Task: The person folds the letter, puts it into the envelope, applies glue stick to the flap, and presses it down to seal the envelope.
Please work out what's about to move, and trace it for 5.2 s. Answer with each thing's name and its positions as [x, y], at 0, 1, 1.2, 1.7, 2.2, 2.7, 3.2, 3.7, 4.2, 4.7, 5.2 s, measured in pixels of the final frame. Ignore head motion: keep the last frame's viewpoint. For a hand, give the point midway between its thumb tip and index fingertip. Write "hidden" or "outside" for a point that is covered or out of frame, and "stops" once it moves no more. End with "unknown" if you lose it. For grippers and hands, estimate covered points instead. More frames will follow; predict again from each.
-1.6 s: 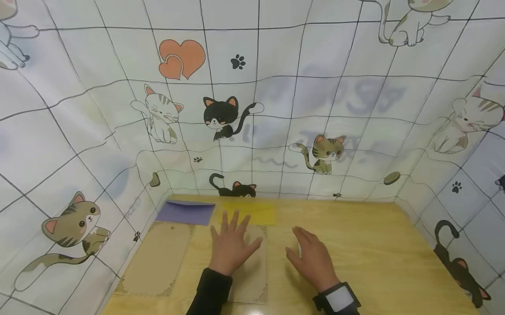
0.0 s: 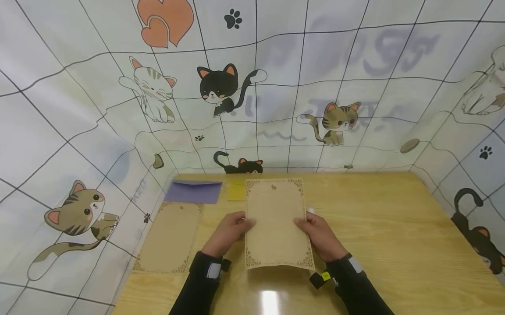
tan letter paper with ornate border: [277, 223] [277, 226] [278, 233] [272, 226] [272, 224] [273, 220] [279, 232] [277, 228] [277, 231] [275, 234] [280, 231]
left hand: [258, 223] [250, 209] [255, 209] [273, 215] [253, 207] [252, 204] [278, 215] [269, 212] [266, 211] [263, 216] [275, 220]
right hand: [296, 219] [305, 210] [302, 212] [277, 217] [299, 213] [301, 207] [279, 216] [289, 214] [293, 213] [287, 211] [282, 222]

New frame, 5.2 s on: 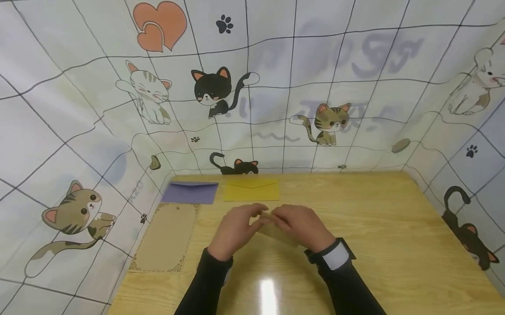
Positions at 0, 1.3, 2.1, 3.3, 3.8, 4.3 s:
tan letter paper with ornate border: [274, 228] [267, 220] [268, 235] [270, 218] [270, 217] [255, 229]
left hand: [269, 218] [260, 211] [239, 193] [257, 206] [257, 209] [256, 199]
right hand: [276, 219] [283, 217] [284, 231] [286, 215] [288, 212] [273, 227]

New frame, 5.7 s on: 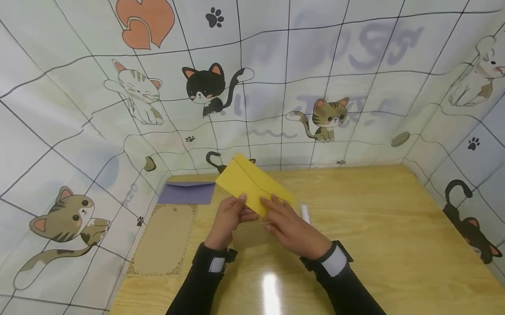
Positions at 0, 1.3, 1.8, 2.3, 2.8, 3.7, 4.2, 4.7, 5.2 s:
tan letter paper with ornate border: [254, 232] [296, 181] [292, 181] [284, 183] [281, 185] [278, 182] hidden hidden hidden
yellow envelope: [255, 188] [279, 207] [274, 207] [265, 202] [263, 195] [268, 199] [268, 201] [254, 200] [252, 219]
left hand: [253, 199] [263, 214] [259, 213] [257, 206] [254, 201] [255, 204] [257, 205] [249, 206] [235, 230]
right hand: [270, 227] [313, 185] [310, 188] [298, 188] [293, 191] [288, 200] [286, 205] [293, 205] [285, 222]

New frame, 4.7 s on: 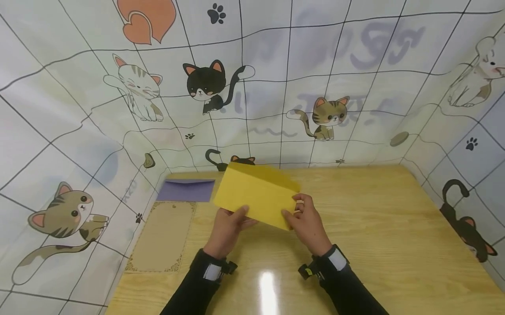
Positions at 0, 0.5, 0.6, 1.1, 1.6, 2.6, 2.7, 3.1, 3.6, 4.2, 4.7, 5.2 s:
yellow envelope: [256, 197] [254, 216] [254, 216] [257, 214] [256, 208] stops
white glue stick: hidden [306, 213] [306, 213] [306, 213] [297, 214] [275, 216] [275, 218] [264, 222] [255, 205] [261, 206] [268, 212] [264, 208]
clear glue stick cap: hidden hidden hidden [308, 206] hidden hidden hidden [275, 218] [315, 215] hidden hidden [313, 219]
left hand: [249, 203] [234, 228] [234, 234] [244, 233] [244, 227] [280, 219] [279, 222] [271, 225] [263, 203] [269, 205] [277, 209] [271, 207]
right hand: [292, 203] [284, 220] [283, 222] [284, 228] unknown

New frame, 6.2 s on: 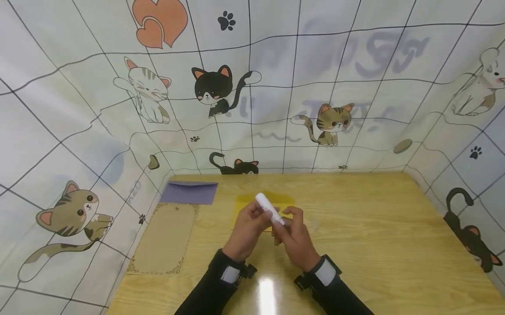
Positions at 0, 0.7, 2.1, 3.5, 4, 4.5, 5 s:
white glue stick: [270, 210] [276, 197] [263, 196] [260, 199] [280, 200] [286, 199] [266, 210]
left hand: [275, 209] [260, 229] [260, 229] [260, 228] [260, 230] [270, 220] [275, 210]
right hand: [281, 218] [279, 197] [266, 198] [263, 200] [283, 201] [292, 203] [277, 212]

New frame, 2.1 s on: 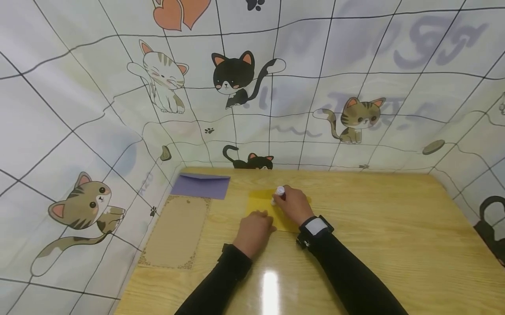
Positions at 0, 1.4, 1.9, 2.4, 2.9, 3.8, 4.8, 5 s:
white glue stick: [279, 194] [275, 197] [297, 199] [305, 199] [285, 211] [284, 211] [276, 205] [281, 206]
left hand: [275, 228] [275, 227] [275, 229] [287, 220] [294, 211] [294, 214] [284, 207] [288, 209]
right hand: [282, 196] [279, 199] [300, 200] [312, 203] [297, 213] [294, 225] unknown

